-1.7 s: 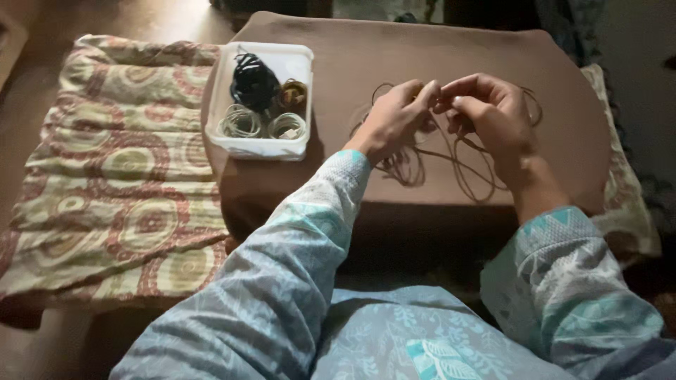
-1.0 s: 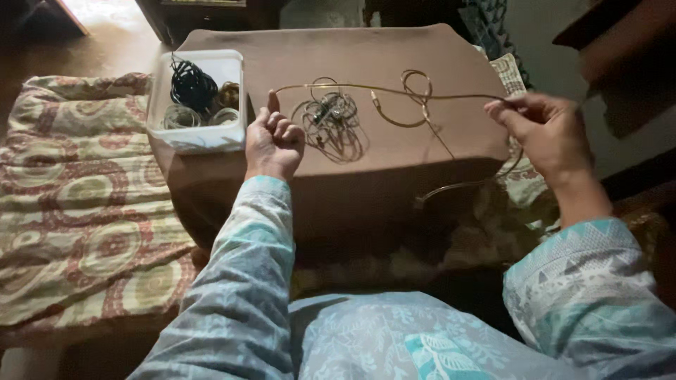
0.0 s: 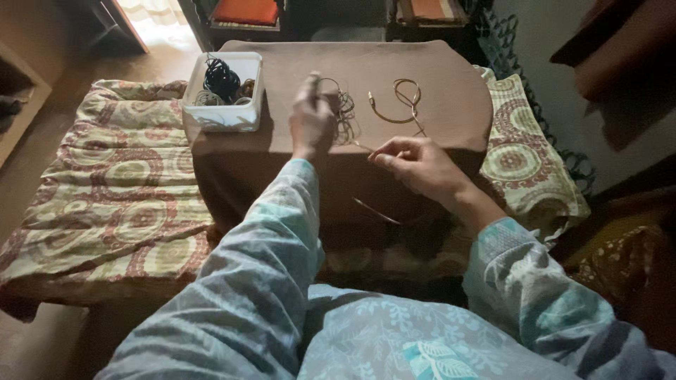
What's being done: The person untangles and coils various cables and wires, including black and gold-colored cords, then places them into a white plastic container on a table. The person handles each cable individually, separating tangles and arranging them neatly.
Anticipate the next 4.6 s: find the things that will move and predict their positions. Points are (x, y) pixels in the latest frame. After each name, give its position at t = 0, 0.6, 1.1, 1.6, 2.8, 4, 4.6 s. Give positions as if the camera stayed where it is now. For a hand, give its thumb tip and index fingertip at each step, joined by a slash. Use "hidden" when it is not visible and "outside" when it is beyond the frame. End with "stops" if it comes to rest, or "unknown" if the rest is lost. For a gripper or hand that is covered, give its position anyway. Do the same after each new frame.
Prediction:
gold cable: (396, 121) (405, 118) (396, 125) (376, 154) (355, 137) (380, 175) (357, 165)
left hand: (321, 98)/(325, 79) (340, 100)/(353, 72) (348, 149)/(357, 150) (316, 88)/(328, 91) (332, 110)/(354, 105) (366, 173)/(370, 185) (347, 128)/(359, 131)
right hand: (380, 161)/(374, 160) (417, 151)/(409, 161) (432, 106)/(420, 121) (390, 168)/(381, 182) (377, 185)/(372, 208) (418, 165)/(407, 183) (367, 192)/(374, 216)

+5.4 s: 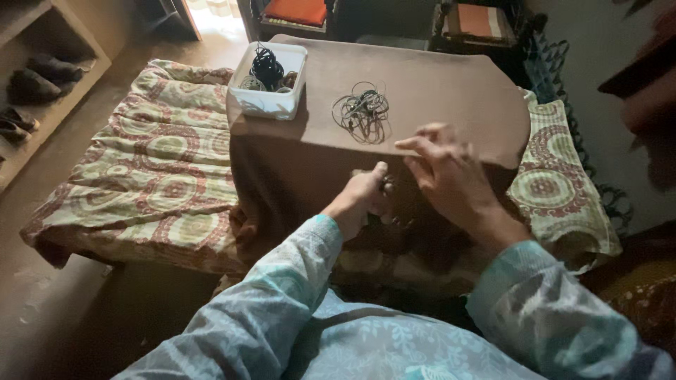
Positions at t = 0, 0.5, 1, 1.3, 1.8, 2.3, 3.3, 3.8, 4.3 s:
gold cable: (387, 192) (392, 194) (389, 193) (373, 194) (379, 197) (346, 161) (305, 64) (298, 70) (294, 73)
left hand: (379, 165)/(390, 191) (380, 159)/(377, 191) (375, 146)/(376, 187) (363, 139)/(362, 173) (365, 148)/(371, 181) (317, 129)/(328, 149) (285, 56)/(289, 66) (284, 70)/(290, 77) (286, 67)/(285, 76)
right hand: (406, 161)/(402, 147) (391, 196)/(383, 174) (386, 189)/(390, 174) (447, 152)/(398, 168) (377, 189)/(369, 189) (366, 146)/(342, 158) (305, 31)/(294, 40) (282, 33)/(289, 35) (279, 40)/(285, 41)

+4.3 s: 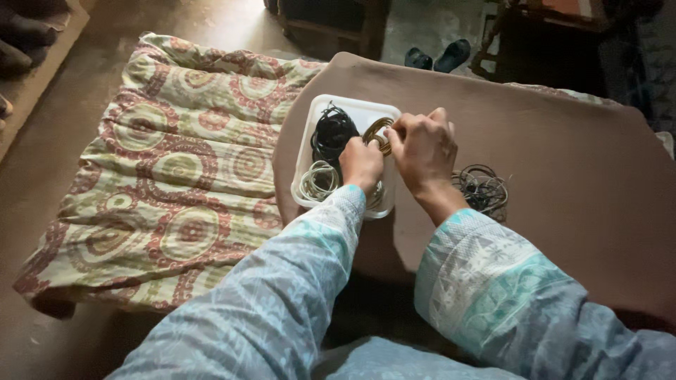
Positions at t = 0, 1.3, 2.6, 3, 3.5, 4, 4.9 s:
tangled black and grey earphones: (481, 190) (481, 190) (481, 190) (475, 195) (498, 214) (533, 189) (518, 236)
left hand: (376, 140)/(368, 145) (364, 150)/(357, 131) (373, 140)/(373, 132) (429, 183)/(427, 179) (461, 238)/(433, 215) (456, 172)/(461, 164) (464, 221)/(443, 195)
right hand: (388, 131)/(396, 132) (391, 153)/(394, 119) (436, 178)/(429, 167) (450, 232)/(456, 210) (556, 211)/(543, 207) outside (642, 235)/(641, 219)

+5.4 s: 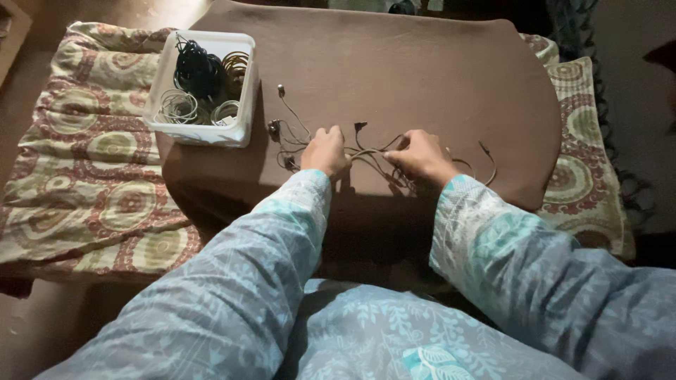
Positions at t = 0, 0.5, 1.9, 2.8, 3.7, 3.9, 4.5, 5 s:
tangled black and grey earphones: (370, 156) (391, 148) (398, 142) (343, 154) (333, 148) (340, 147) (351, 144) (349, 148)
left hand: (346, 158)/(338, 141) (381, 120)/(377, 118) (274, 10)/(306, 2) (308, 80)/(309, 85) (281, 52)/(300, 57) (308, 65)/(316, 78) (304, 72)/(317, 61) (332, 74)/(348, 78)
right hand: (386, 155)/(399, 156) (412, 103)/(397, 116) (447, 105)/(473, 60) (365, 61)/(355, 81) (335, 57)/(334, 70) (378, 48)/(377, 60) (410, 57)/(403, 48) (373, 79)/(373, 74)

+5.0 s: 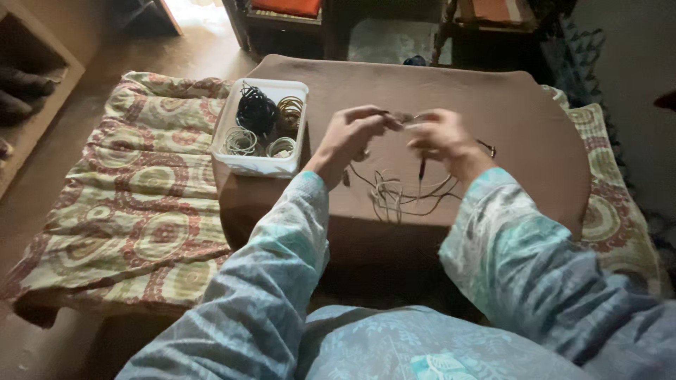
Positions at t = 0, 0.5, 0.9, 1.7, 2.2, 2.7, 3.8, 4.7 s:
tangled black and grey earphones: (393, 185) (392, 177) (395, 176) (399, 169) (400, 172) (401, 170) (418, 174) (406, 173)
left hand: (382, 120)/(394, 124) (326, 112)/(329, 107) (350, 119)/(358, 108) (320, 63)/(341, 57) (355, 65)/(369, 52) (373, 86)/(364, 63) (391, 132)/(391, 137) (380, 86)/(394, 90)
right hand: (411, 126)/(410, 121) (436, 121)/(432, 111) (441, 130)/(444, 113) (458, 114)/(452, 112) (412, 131)/(408, 131) (421, 108)/(412, 113) (490, 120)/(487, 129) (406, 120)/(404, 121)

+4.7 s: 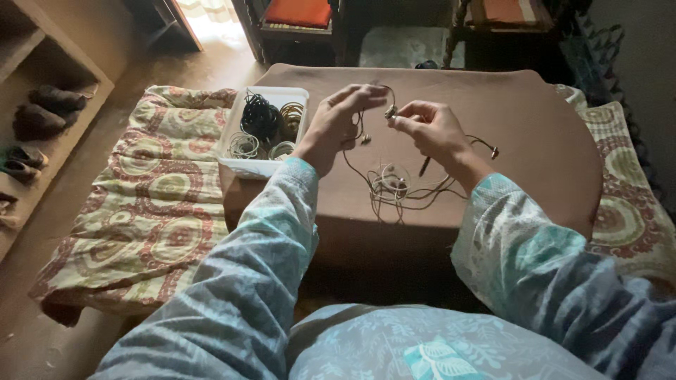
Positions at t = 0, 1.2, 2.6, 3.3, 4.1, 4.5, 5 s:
tangled black and grey earphones: (393, 174) (389, 175) (430, 141) (419, 138) (420, 144) (421, 141) (400, 139)
left hand: (362, 90)/(378, 93) (397, 129)/(390, 133) (342, 89)/(338, 107) (416, 82)/(414, 104) (404, 93)/(401, 110) (402, 116)/(400, 126) (380, 46)/(390, 56)
right hand: (393, 122)/(392, 123) (411, 120)/(404, 136) (445, 105)/(452, 103) (437, 119)/(443, 122) (447, 89)/(438, 92) (487, 105)/(479, 89) (448, 126)/(425, 112)

